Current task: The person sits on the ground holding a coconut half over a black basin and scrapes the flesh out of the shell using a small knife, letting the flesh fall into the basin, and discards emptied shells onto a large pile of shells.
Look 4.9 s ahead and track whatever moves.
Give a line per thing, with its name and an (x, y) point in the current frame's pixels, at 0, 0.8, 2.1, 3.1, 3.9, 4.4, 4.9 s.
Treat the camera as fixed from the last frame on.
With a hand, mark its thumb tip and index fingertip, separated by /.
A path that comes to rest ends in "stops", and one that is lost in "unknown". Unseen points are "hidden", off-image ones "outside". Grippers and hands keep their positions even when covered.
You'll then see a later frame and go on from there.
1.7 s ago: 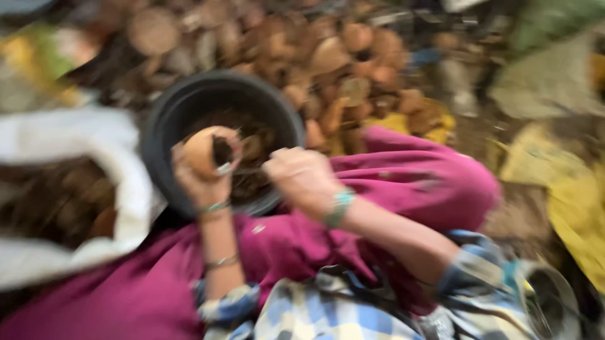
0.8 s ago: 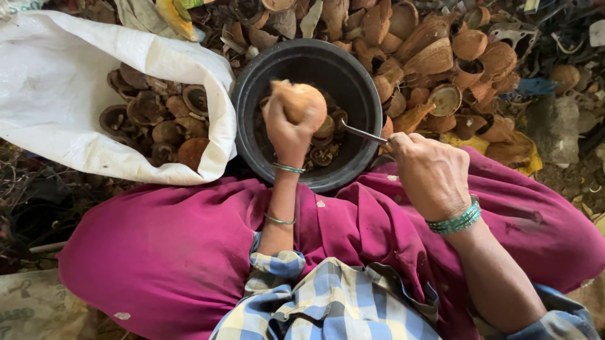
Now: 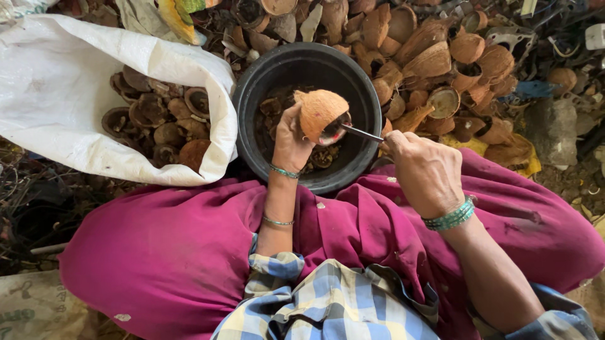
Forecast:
orange-brown open coconut shell: (323, 116) (334, 110) (359, 123) (376, 126) (390, 132) (397, 131) (398, 132)
small metal knife: (365, 134) (377, 140) (410, 167) (424, 188) (459, 204) (467, 205) (456, 195)
left hand: (296, 89)/(314, 82) (290, 83)/(331, 73) (316, 73)/(367, 78) (330, 64)/(378, 73) (323, 59)/(389, 68) (324, 59)/(394, 72) (318, 61)/(387, 71)
right hand: (392, 147)/(394, 144) (406, 153)/(403, 150) (447, 184)/(459, 176) (472, 204)/(487, 197) (516, 223)/(542, 226) (540, 222)/(548, 228) (505, 210)/(540, 219)

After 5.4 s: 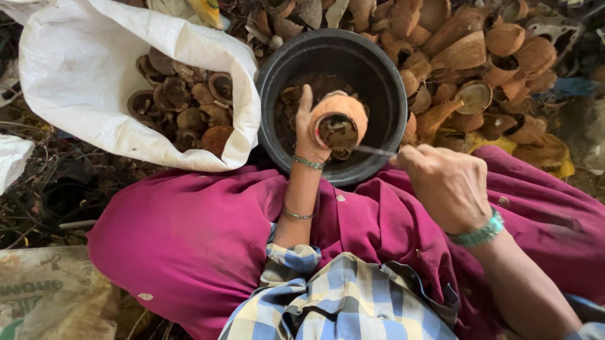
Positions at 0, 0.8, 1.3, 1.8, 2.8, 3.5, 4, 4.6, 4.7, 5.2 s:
orange-brown open coconut shell: (338, 122) (354, 137) (347, 129) (334, 118) (343, 128) (329, 112) (322, 112) (328, 123) (326, 123) (332, 129)
small metal knife: (377, 151) (373, 168) (363, 159) (353, 148) (361, 156) (350, 145) (354, 148) (350, 158) (349, 155) (344, 156)
left hand: (302, 80)/(342, 89) (333, 87)/(371, 110) (314, 86)/(356, 97) (296, 85)/(330, 85) (315, 83)/(346, 93) (285, 75)/(321, 77) (284, 83)/(318, 82) (287, 87)/(326, 99) (286, 88)/(325, 99) (293, 92)/(332, 104)
right hand: (404, 162)/(404, 163) (393, 172)/(396, 169) (377, 165)/(394, 171) (375, 156)/(390, 160) (383, 160)/(389, 160) (370, 152)/(387, 160) (369, 161)/(385, 164) (365, 168)/(383, 174) (368, 168)/(381, 173) (360, 165)/(365, 170)

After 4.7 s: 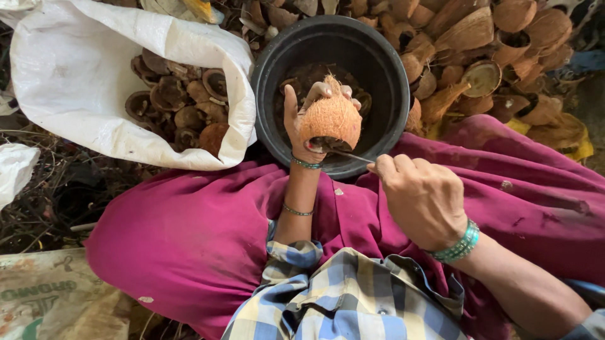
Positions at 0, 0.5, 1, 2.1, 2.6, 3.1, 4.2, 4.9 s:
orange-brown open coconut shell: (330, 124) (336, 129) (332, 120) (333, 130) (323, 123) (312, 118) (320, 116) (322, 118)
small metal knife: (355, 158) (351, 158) (343, 144) (340, 156) (332, 147) (338, 143) (336, 142) (336, 149)
left hand: (286, 88)/(328, 98) (293, 91)/(336, 103) (282, 84)/(318, 85) (286, 88)/(333, 102) (265, 96)/(305, 89) (283, 92)/(302, 86) (280, 88)/(310, 86) (310, 100)/(316, 91)
right hand: (376, 171)/(391, 177) (368, 166)/(374, 172) (356, 149)/(360, 154) (355, 168)/(361, 173) (347, 151)/(350, 153) (342, 143)/(348, 153) (337, 143)/(346, 148) (332, 139)/(331, 159)

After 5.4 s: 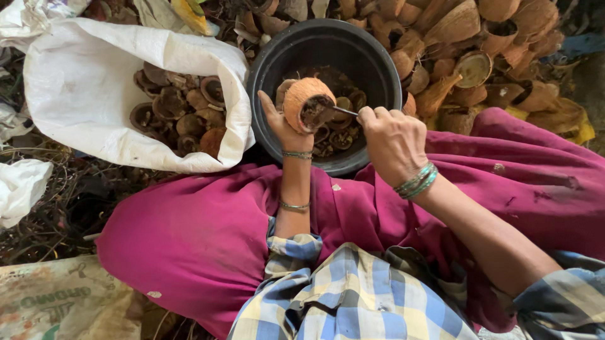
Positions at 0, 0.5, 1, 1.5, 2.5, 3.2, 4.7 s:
orange-brown open coconut shell: (309, 105) (315, 105) (313, 95) (313, 106) (323, 115) (327, 115) (328, 114)
small metal knife: (345, 111) (345, 122) (355, 118) (350, 113) (347, 127) (353, 139) (346, 137)
left hand: (252, 85)/(287, 73) (295, 75)/(308, 76) (308, 78)/(310, 64) (278, 77)/(288, 61) (287, 80)/(304, 72) (291, 77)/(311, 74) (299, 85)/(307, 67)
right hand: (368, 119)/(368, 117) (357, 129)/(361, 130) (366, 127)/(375, 124) (385, 123)/(378, 107) (363, 136)/(371, 140) (374, 147)/(371, 137) (363, 142)/(366, 144)

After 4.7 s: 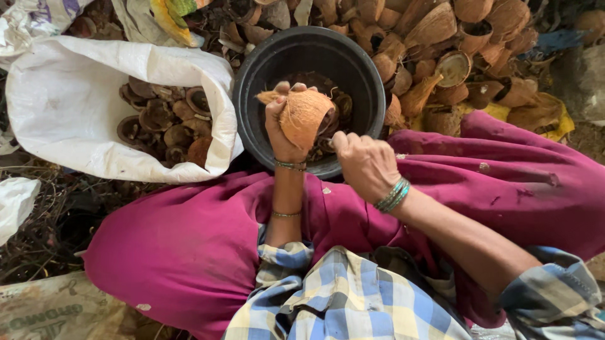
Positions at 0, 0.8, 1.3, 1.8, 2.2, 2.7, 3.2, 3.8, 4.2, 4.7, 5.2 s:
orange-brown open coconut shell: (307, 118) (306, 114) (293, 118) (303, 114) (305, 114) (295, 107) (306, 110) (290, 126) (298, 133) (307, 120) (311, 118)
small metal knife: (327, 140) (326, 140) (321, 144) (323, 139) (324, 141) (331, 128) (332, 104) (343, 146) (324, 162) (328, 160) (326, 136)
left hand: (278, 92)/(284, 75) (282, 88)/(280, 84) (265, 83)/(280, 84) (262, 81)/(279, 79) (270, 84)/(279, 80) (283, 90)/(280, 84) (291, 80)/(291, 79) (262, 83)/(278, 83) (277, 87)/(288, 94) (286, 92)/(299, 82) (274, 94)/(293, 80)
right hand: (343, 144)/(346, 145) (326, 138)/(332, 144) (342, 146)/(346, 150) (334, 139)/(335, 141) (316, 132)/(326, 139) (335, 129)/(342, 132) (348, 121)/(339, 118) (380, 151)/(390, 144) (346, 165)/(366, 163) (349, 154)/(355, 160) (336, 141)/(353, 144)

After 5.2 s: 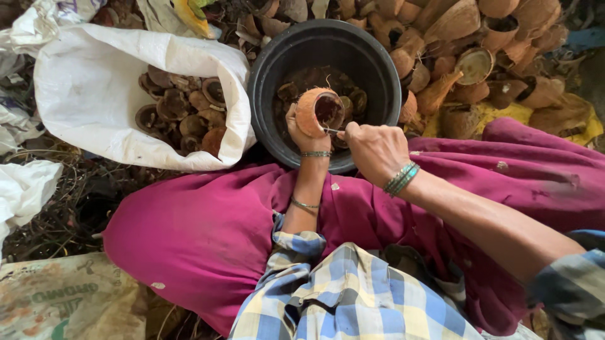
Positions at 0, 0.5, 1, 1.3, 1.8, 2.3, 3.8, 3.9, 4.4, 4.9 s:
orange-brown open coconut shell: (320, 112) (323, 110) (313, 93) (315, 107) (319, 117) (324, 119) (321, 111) (317, 110) (315, 105) (310, 111)
small metal knife: (333, 130) (348, 124) (350, 102) (354, 120) (343, 145) (336, 144) (332, 138) (332, 135) (341, 124) (334, 137)
left hand: (286, 88)/(303, 76) (287, 83)/(296, 79) (270, 71)/(288, 60) (283, 73)/(301, 61) (293, 69)/(313, 79) (300, 77)/(317, 86) (297, 73)/(313, 77) (293, 74)/(312, 72) (266, 84)/(292, 72) (285, 63)/(303, 69)
right hand: (342, 135)/(358, 138) (337, 118)/(354, 130) (373, 107)/(371, 108) (389, 122)/(386, 124) (361, 150)/(384, 150) (351, 151)/(372, 159) (352, 143)/(359, 151) (350, 143)/(357, 147) (344, 124)/(359, 132) (359, 138)/(369, 146)

